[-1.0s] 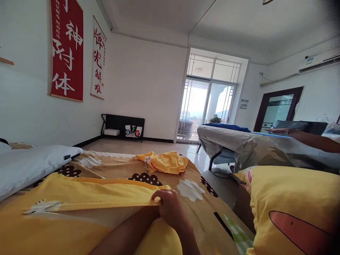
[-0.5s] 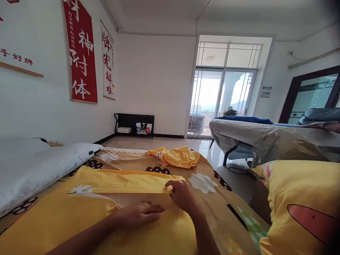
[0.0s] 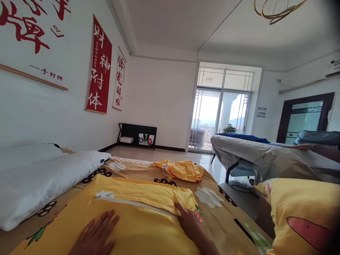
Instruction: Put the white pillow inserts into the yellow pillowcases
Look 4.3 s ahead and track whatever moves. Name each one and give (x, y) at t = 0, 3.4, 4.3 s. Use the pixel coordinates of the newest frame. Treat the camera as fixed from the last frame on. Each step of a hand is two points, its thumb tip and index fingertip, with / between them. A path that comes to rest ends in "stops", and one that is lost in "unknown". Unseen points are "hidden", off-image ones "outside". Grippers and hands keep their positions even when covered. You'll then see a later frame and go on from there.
pillow in yellow carrot-print pillowcase: (130, 223) (119, 232) (121, 254)
right hand: (181, 217)/(174, 205) (198, 208)/(198, 212) (156, 223)/(164, 234)

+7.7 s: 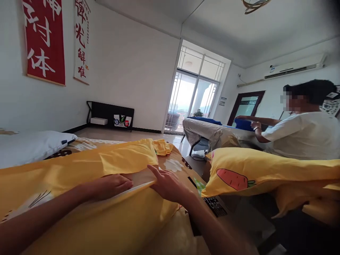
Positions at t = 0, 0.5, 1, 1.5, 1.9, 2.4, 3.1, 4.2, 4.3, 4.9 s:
pillow in yellow carrot-print pillowcase: (90, 205) (98, 200) (107, 190) (111, 186) (106, 196) (108, 201) (113, 200) (119, 197) (121, 196) (111, 191)
right hand: (150, 185)/(148, 167) (138, 175)/(142, 161) (144, 167)/(147, 156) (148, 171)/(151, 158) (148, 173)/(145, 174) (151, 166)/(149, 168) (156, 176)/(155, 173) (169, 177)/(167, 173) (169, 177)/(168, 172) (157, 170)/(154, 165)

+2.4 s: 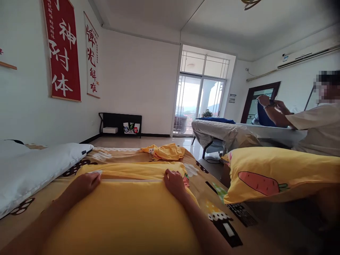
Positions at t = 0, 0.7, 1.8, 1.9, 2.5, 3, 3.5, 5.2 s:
pillow in yellow carrot-print pillowcase: (130, 209) (134, 208) (139, 205) (140, 204) (131, 199) (138, 193) (136, 193) (122, 194)
left hand: (101, 176)/(97, 184) (94, 182)/(96, 183) (103, 180)/(104, 183) (105, 179)/(105, 183) (101, 181)/(103, 182) (102, 181)/(101, 182) (95, 178)/(97, 182) (93, 178)/(94, 183)
right hand: (167, 172)/(166, 175) (173, 182)/(172, 179) (186, 183)/(184, 179) (187, 184)/(184, 178) (173, 176)/(170, 172) (108, 183)/(108, 182) (107, 186)/(103, 184) (100, 182)/(100, 184)

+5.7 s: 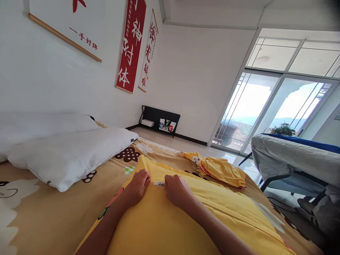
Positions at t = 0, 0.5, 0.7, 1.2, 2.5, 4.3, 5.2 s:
pillow in yellow carrot-print pillowcase: (173, 218) (176, 221) (187, 223) (191, 228) (194, 229) (193, 225) (184, 231)
right hand: (169, 186)/(168, 190) (224, 206)/(225, 214) (254, 216)/(258, 226) (293, 248)/outside (283, 243)/(280, 243) (281, 245)/(273, 242) outside

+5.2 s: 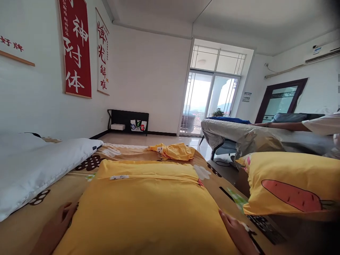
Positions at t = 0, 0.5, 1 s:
pillow in yellow carrot-print pillowcase: (146, 205) (151, 210) (155, 214)
right hand: (219, 209)/(216, 216) (228, 217)/(226, 224) (228, 190)/(226, 187)

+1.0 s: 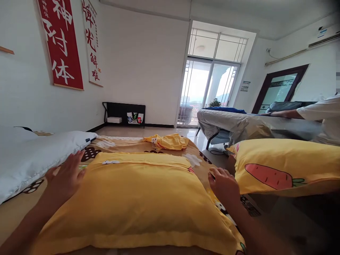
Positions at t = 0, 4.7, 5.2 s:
pillow in yellow carrot-print pillowcase: (142, 197) (141, 187) (138, 185)
right hand: (210, 174)/(209, 171) (177, 180)/(175, 171) unknown

